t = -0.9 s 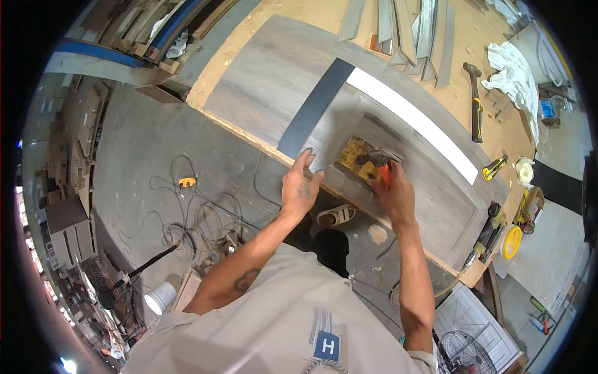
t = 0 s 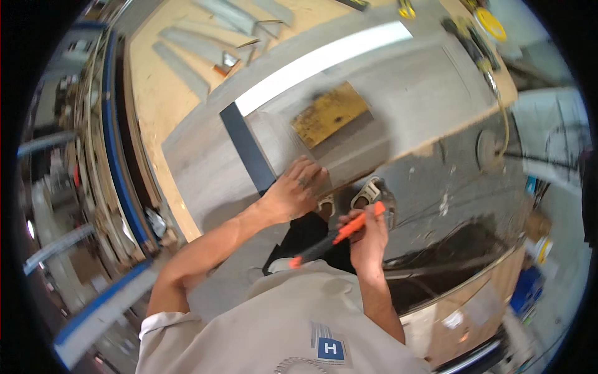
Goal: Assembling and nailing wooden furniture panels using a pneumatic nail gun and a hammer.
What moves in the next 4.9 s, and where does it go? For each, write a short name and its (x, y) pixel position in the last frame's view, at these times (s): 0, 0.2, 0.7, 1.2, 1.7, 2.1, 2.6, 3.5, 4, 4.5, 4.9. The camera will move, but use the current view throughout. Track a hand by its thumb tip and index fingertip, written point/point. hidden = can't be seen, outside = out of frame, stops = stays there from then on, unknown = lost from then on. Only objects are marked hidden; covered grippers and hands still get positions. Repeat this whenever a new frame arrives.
orange-handled claw hammer: (344, 232) (307, 240) (394, 175) outside stops
yellow wooden block: (329, 114) (329, 114) (332, 108) (326, 114) (305, 29) (301, 33) stops
yellow pneumatic nail gun: (472, 43) (472, 43) (472, 43) (472, 43) (519, 66) (489, 159) (487, 152) (486, 152) (504, 175) (501, 95) (496, 88)
gray wooden cabinet door panel: (369, 112) (369, 112) (369, 112) (369, 112) (369, 112) (369, 112) (369, 112) (369, 112) (361, 105) (369, 153) (376, 161)
left hand: (315, 199)/(325, 172) (315, 197)/(327, 171) (325, 141)/(324, 106) (332, 140)/(321, 108) (341, 38)/(322, 17) (472, 101)/(477, 95) (465, 97)/(465, 69) (465, 100)/(463, 71) (453, 64)/(429, 36) (459, 84)/(448, 75) (463, 84)/(448, 79)
right hand: (374, 207)/(365, 209) (335, 216)/(324, 213) (399, 143)/(394, 138) (401, 21)/(408, 16) (522, 69)/(519, 71) (488, 168)/(484, 169) (480, 155)/(469, 145) (480, 156)/(472, 149) (509, 180)/(503, 178) (503, 98)/(496, 103) (500, 87)/(494, 97)

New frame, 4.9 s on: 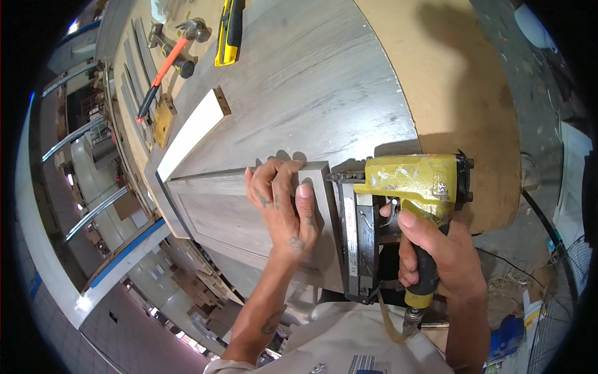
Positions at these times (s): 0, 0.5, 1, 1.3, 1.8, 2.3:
yellow pneumatic nail gun: (402, 208) (402, 202) (405, 206) (388, 203) (397, 319) (438, 351)
gray wooden cabinet door panel: (249, 223) (249, 225) (249, 226) (272, 204) (299, 217) (357, 205)
left hand: (308, 187)/(298, 165) (309, 190)/(299, 168) (311, 190)/(283, 164) (258, 233)/(234, 245) (297, 278)/(272, 267) (284, 260)/(266, 221)
right hand: (405, 217)/(393, 219) (405, 214)/(394, 215) (406, 214)/(398, 217) (412, 196)/(402, 174) (421, 305)/(443, 292) (445, 353)/(452, 347)

